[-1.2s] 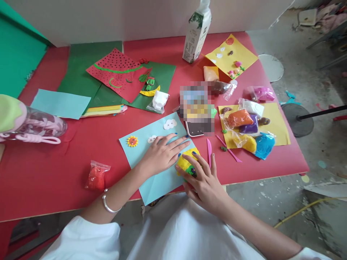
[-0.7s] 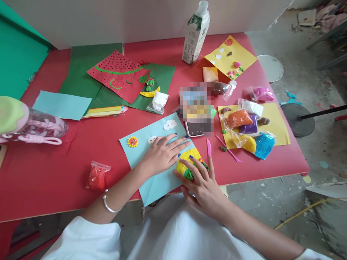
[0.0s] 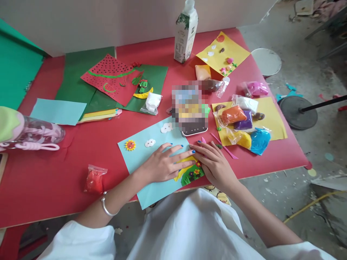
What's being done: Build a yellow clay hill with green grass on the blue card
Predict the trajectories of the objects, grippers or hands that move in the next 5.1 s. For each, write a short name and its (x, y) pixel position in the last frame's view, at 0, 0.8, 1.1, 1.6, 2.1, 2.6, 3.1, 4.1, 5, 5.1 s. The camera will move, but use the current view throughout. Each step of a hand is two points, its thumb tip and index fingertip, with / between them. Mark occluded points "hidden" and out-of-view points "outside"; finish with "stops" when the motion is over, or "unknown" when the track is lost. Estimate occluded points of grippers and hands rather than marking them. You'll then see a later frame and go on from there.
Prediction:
light blue card with clay sun and clouds: (159, 161) (159, 161) (160, 161) (160, 160) (159, 160) (160, 160) (160, 161) (159, 160) (155, 154) (154, 154)
flattened yellow clay hill: (184, 164) (185, 162) (185, 162) (185, 161) (185, 162) (186, 162) (186, 162) (186, 163) (178, 160) (176, 161)
left hand: (179, 167)/(193, 162) (171, 175)/(187, 168) (181, 185)/(192, 170) (186, 182)/(193, 167) (181, 180)/(190, 168) (173, 181)/(185, 171) (174, 183)/(184, 168) (172, 195)/(186, 181) (165, 151)/(174, 144) (167, 149)/(179, 140)
right hand: (201, 161)/(188, 154) (201, 161)/(188, 150) (201, 160)/(187, 150) (201, 160)/(187, 150) (202, 160)/(188, 150) (202, 160)/(189, 150) (202, 160)/(189, 150) (202, 160)/(189, 150) (197, 171)/(189, 169) (194, 172)/(188, 172)

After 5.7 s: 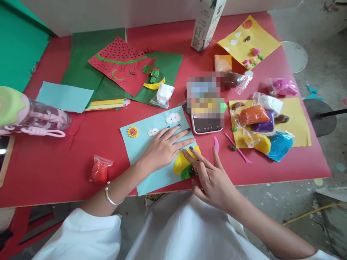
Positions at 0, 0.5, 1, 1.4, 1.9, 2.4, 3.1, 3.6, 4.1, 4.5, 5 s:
right hand: (196, 180)/(184, 164) (192, 187)/(181, 178) (187, 193)/(180, 187) (187, 199)/(178, 192) (202, 180)/(188, 162) (196, 187)/(186, 181) (189, 199)/(183, 194) (205, 187)/(189, 172) (201, 188)/(184, 167) (193, 193)/(178, 181) (198, 195)/(188, 197)

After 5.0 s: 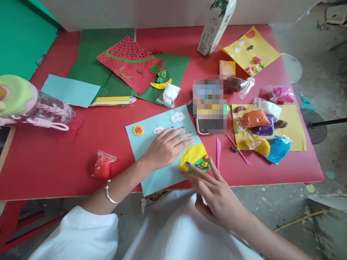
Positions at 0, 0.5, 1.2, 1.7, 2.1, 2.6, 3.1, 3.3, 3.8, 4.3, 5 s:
left hand: (180, 147)/(193, 141) (178, 165)/(190, 160) (187, 158)/(199, 154) (189, 158)/(198, 154) (192, 159)/(198, 152) (193, 160)/(199, 154) (196, 160)/(200, 155) (196, 160)/(200, 153) (195, 161)/(205, 162) (192, 165)/(204, 159) (196, 170)/(202, 160)
right hand: (201, 192)/(191, 194) (212, 191)/(201, 189) (208, 161)/(205, 160) (209, 162)/(208, 157) (205, 162)/(206, 158) (204, 164)/(211, 159) (204, 166)/(213, 161) (204, 165)/(214, 162) (206, 165)/(217, 161) (207, 163)/(218, 161) (218, 167)/(208, 157)

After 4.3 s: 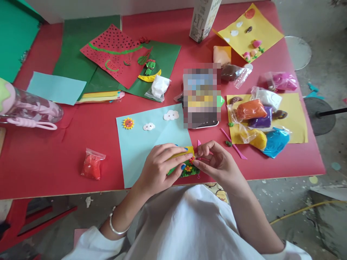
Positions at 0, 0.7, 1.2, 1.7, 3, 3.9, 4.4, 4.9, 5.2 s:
left hand: (181, 162)/(193, 156) (186, 167)/(193, 156) (185, 166)/(192, 159) (185, 166)/(192, 157) (190, 176)/(196, 156) (191, 177)/(192, 153) (189, 172)/(194, 153) (192, 172)/(194, 152) (188, 168)/(191, 151)
right hand: (195, 160)/(207, 158) (210, 163)/(198, 154) (209, 162)/(197, 155) (210, 161)/(196, 154) (213, 161)/(197, 149) (210, 160)/(196, 156) (216, 151)/(204, 147) (217, 145)/(204, 136) (210, 163)/(194, 150)

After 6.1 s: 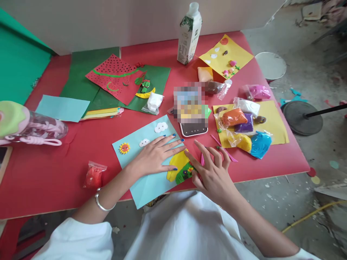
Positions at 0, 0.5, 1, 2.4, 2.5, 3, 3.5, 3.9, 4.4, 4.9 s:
right hand: (192, 169)/(185, 153) (185, 167)/(179, 153) (183, 169)/(176, 156) (190, 163)/(185, 150) (187, 165)/(182, 151) (187, 164)/(179, 153) (186, 165)/(178, 153) (186, 165)/(178, 154) (187, 164)/(178, 153) (191, 163)/(185, 150)

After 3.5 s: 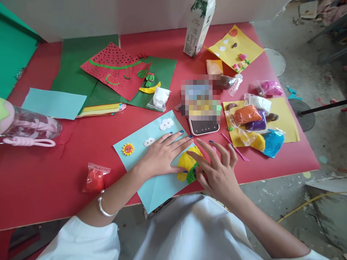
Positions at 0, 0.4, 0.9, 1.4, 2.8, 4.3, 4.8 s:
right hand: (197, 165)/(188, 153) (197, 165)/(188, 154) (197, 164)/(187, 152) (202, 163)/(195, 149) (198, 165)/(190, 150) (189, 182)/(177, 167) (194, 169)/(187, 153)

